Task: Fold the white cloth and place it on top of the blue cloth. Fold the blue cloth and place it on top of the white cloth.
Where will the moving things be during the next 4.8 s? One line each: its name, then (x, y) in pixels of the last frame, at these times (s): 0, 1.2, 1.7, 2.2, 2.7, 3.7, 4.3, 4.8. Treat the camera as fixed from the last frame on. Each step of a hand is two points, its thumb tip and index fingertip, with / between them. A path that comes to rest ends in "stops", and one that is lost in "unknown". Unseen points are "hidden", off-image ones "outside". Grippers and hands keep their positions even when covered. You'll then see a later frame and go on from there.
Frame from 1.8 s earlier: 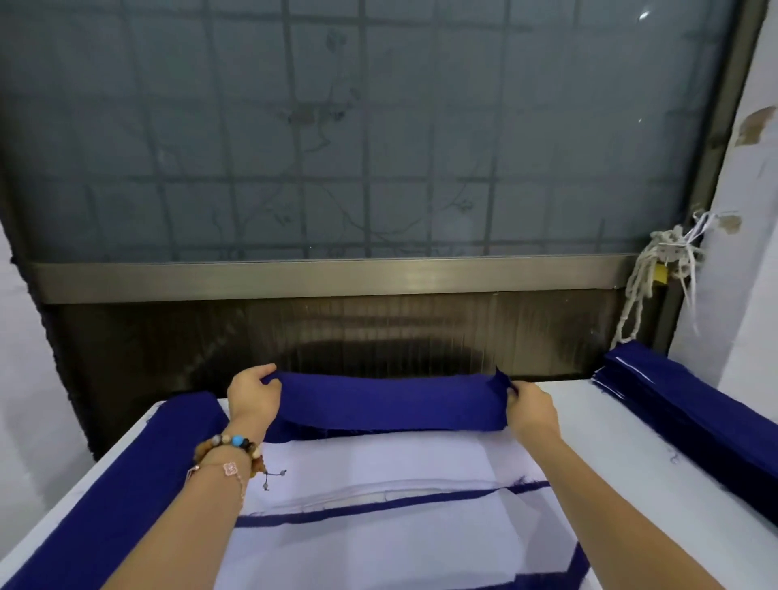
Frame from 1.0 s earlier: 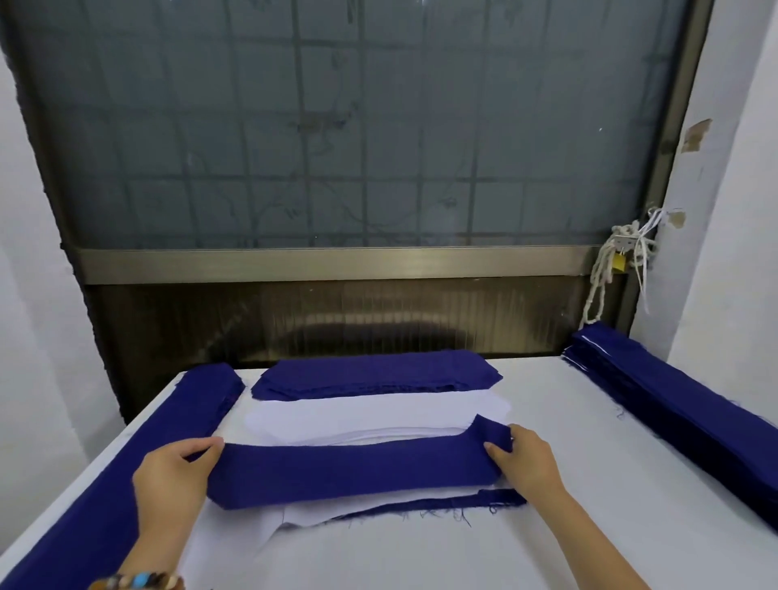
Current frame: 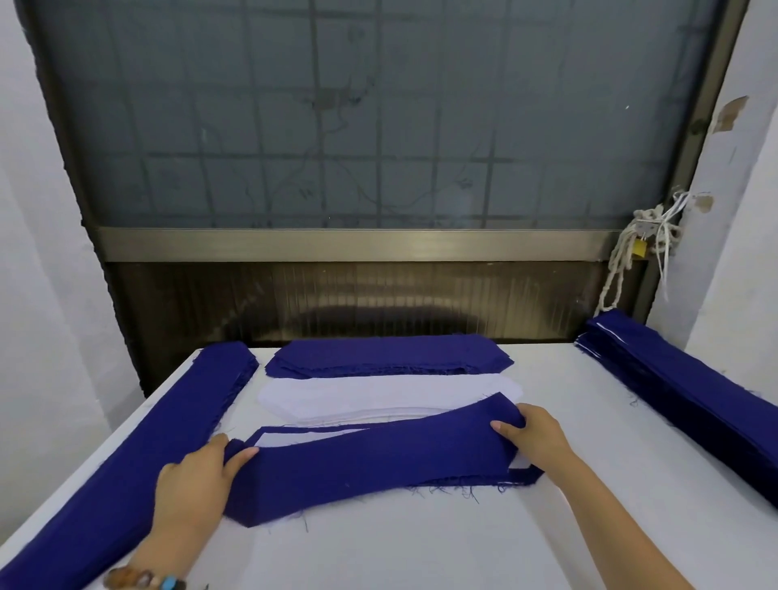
blue cloth strip: (377, 459) (408, 438) (416, 439) (409, 438) (399, 447) (393, 432) (398, 451) (398, 451)
left hand: (252, 440)/(226, 461) (268, 409)/(274, 408) (285, 417)/(286, 413) (282, 416)/(266, 440) (270, 421)/(261, 444) (267, 403)/(266, 418) (272, 434)/(244, 453) (258, 444)/(245, 438)
right hand: (493, 420)/(503, 428) (546, 414)/(544, 413) (540, 415)/(542, 423) (542, 418)/(565, 440) (536, 415)/(554, 443) (537, 406)/(544, 419) (539, 421)/(544, 432) (539, 422)/(555, 420)

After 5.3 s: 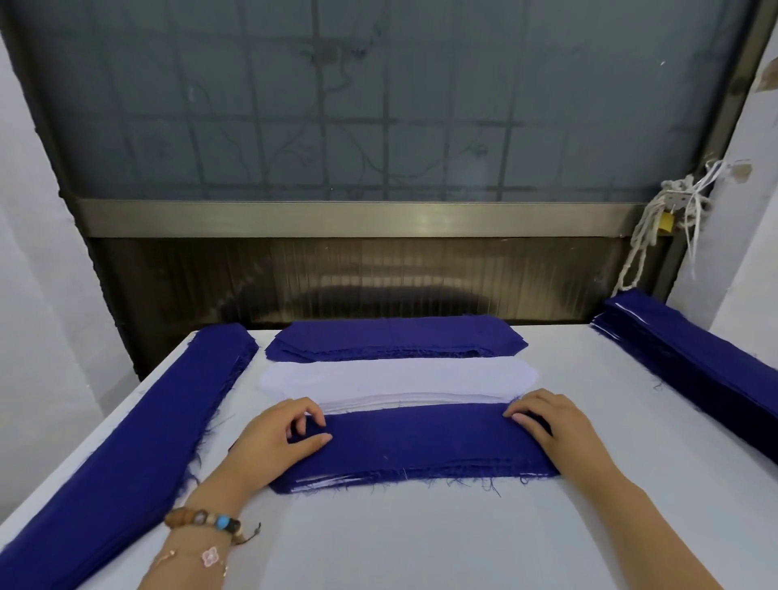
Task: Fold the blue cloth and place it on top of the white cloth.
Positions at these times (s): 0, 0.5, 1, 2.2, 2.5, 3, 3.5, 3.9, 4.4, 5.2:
blue cloth strip: (396, 335) (396, 335) (396, 335) (396, 335) (396, 335) (405, 328) (397, 331) (396, 330) (396, 330) (398, 307)
left hand: (326, 436)/(322, 427) (327, 437)/(324, 427) (346, 356)/(351, 359) (399, 323)/(395, 325) (400, 328)/(395, 305) (398, 329)/(401, 313) (351, 326)/(338, 319) (343, 332)/(324, 324) (321, 329)/(320, 316) (295, 296)/(287, 298)
right hand: (517, 416)/(506, 420) (513, 419)/(506, 420) (458, 354)/(453, 350) (413, 323)/(415, 322) (415, 322)/(414, 317) (407, 330)/(398, 322) (445, 325)/(454, 319) (472, 328)/(481, 319) (476, 330)/(492, 326) (516, 303)/(515, 310)

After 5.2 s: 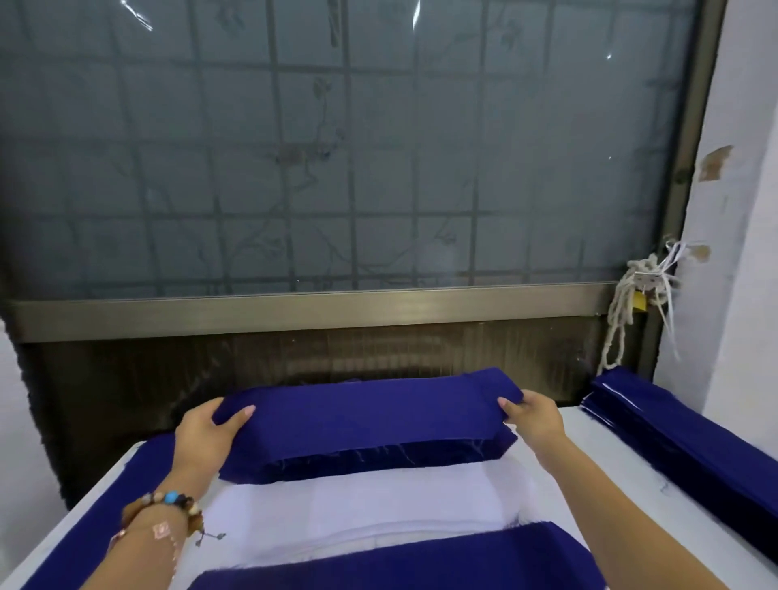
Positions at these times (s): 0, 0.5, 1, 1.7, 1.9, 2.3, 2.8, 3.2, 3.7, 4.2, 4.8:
blue cloth strip: (370, 415) (371, 523) (388, 564) (385, 567) (385, 569) (384, 560) outside outside outside outside outside
left hand: (252, 406)/(243, 407) (227, 510)/(215, 540) (233, 556)/(228, 548) (202, 571)/outside (202, 569)/(195, 580) (192, 565)/(190, 572) (199, 580)/outside (200, 587)/outside (196, 589)/outside (197, 587)/(218, 562) outside
right hand: (500, 396)/(499, 404) (541, 490)/(531, 490) (549, 513)/(561, 534) (567, 526)/(584, 546) (566, 525)/(578, 544) (575, 520)/(577, 534) (560, 530)/(572, 550) (563, 537)/(569, 549) (570, 538)/(565, 539) (574, 535)/(559, 527) (503, 558)/(523, 572)

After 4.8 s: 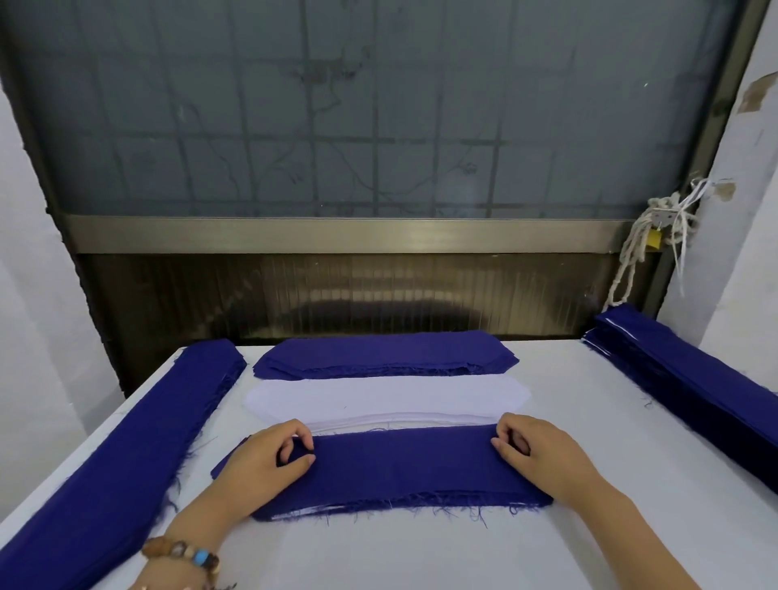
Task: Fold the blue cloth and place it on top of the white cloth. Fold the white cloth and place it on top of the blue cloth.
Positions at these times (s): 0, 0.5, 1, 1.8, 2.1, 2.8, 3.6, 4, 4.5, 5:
white cloth strip: (387, 395) (387, 395) (387, 395) (389, 393) (391, 394) (401, 395) (397, 381) (400, 443) (398, 452) (401, 458)
left hand: (311, 455)/(309, 451) (347, 371)/(350, 375) (369, 376)/(371, 372) (379, 383)/(383, 370) (371, 378)/(366, 378) (298, 384)/(286, 387) (274, 347)/(271, 370) (261, 415)/(259, 443) (257, 427)/(245, 453) (251, 445)/(247, 435)
right hand: (495, 440)/(511, 450) (450, 388)/(453, 391) (409, 380)/(411, 374) (407, 382)/(405, 368) (416, 380)/(419, 371) (493, 371)/(507, 369) (519, 361)/(527, 363) (528, 409)/(539, 428) (537, 413)/(543, 424) (540, 420)/(545, 430)

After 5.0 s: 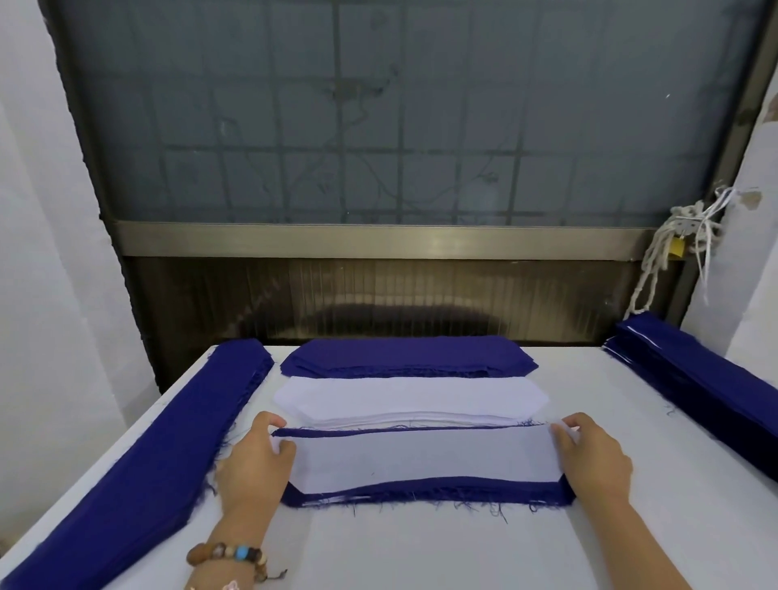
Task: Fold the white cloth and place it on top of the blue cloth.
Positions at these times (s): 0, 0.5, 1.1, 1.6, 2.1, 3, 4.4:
left hand: (282, 437)/(279, 427) (275, 434)/(271, 427) (320, 435)/(325, 431) (344, 439)/(334, 441) (397, 381)/(399, 375) (403, 386)/(401, 371) (307, 380)/(297, 377)
right hand: (560, 423)/(565, 434) (568, 427)/(571, 428) (527, 423)/(523, 428) (511, 417)/(523, 432) (428, 381)/(430, 376) (427, 383)/(427, 367) (516, 386)/(533, 384)

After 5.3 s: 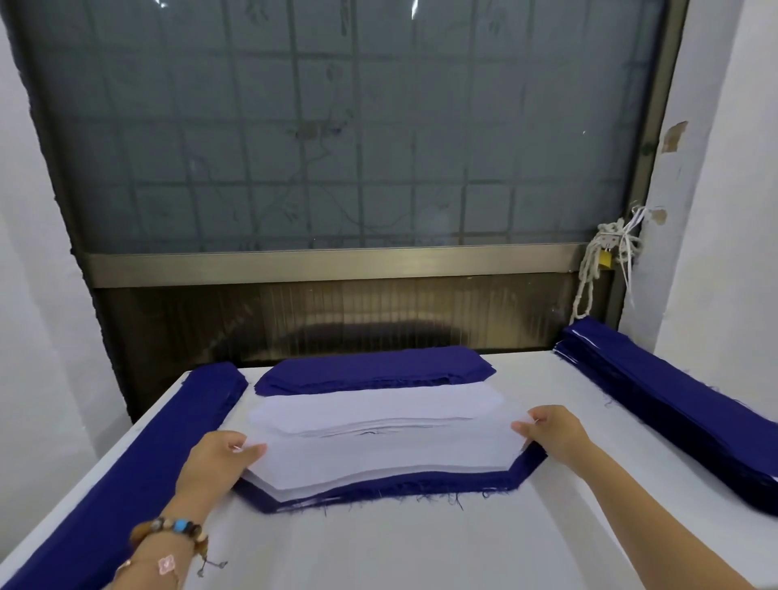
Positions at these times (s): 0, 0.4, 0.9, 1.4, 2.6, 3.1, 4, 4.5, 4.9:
left hand: (262, 448)/(247, 447) (256, 454)/(251, 458) (236, 460)/(241, 451) (328, 382)/(332, 366) (371, 357)/(364, 361) (368, 358)/(366, 343) (363, 354)/(362, 355) (346, 357)/(340, 351) (293, 364)/(279, 356)
right hand: (514, 423)/(526, 431) (512, 435)/(524, 437) (526, 425)/(518, 428) (426, 377)/(417, 364) (383, 358)/(384, 353) (386, 359)/(382, 349) (386, 353)/(387, 352) (403, 356)/(408, 345) (464, 355)/(474, 357)

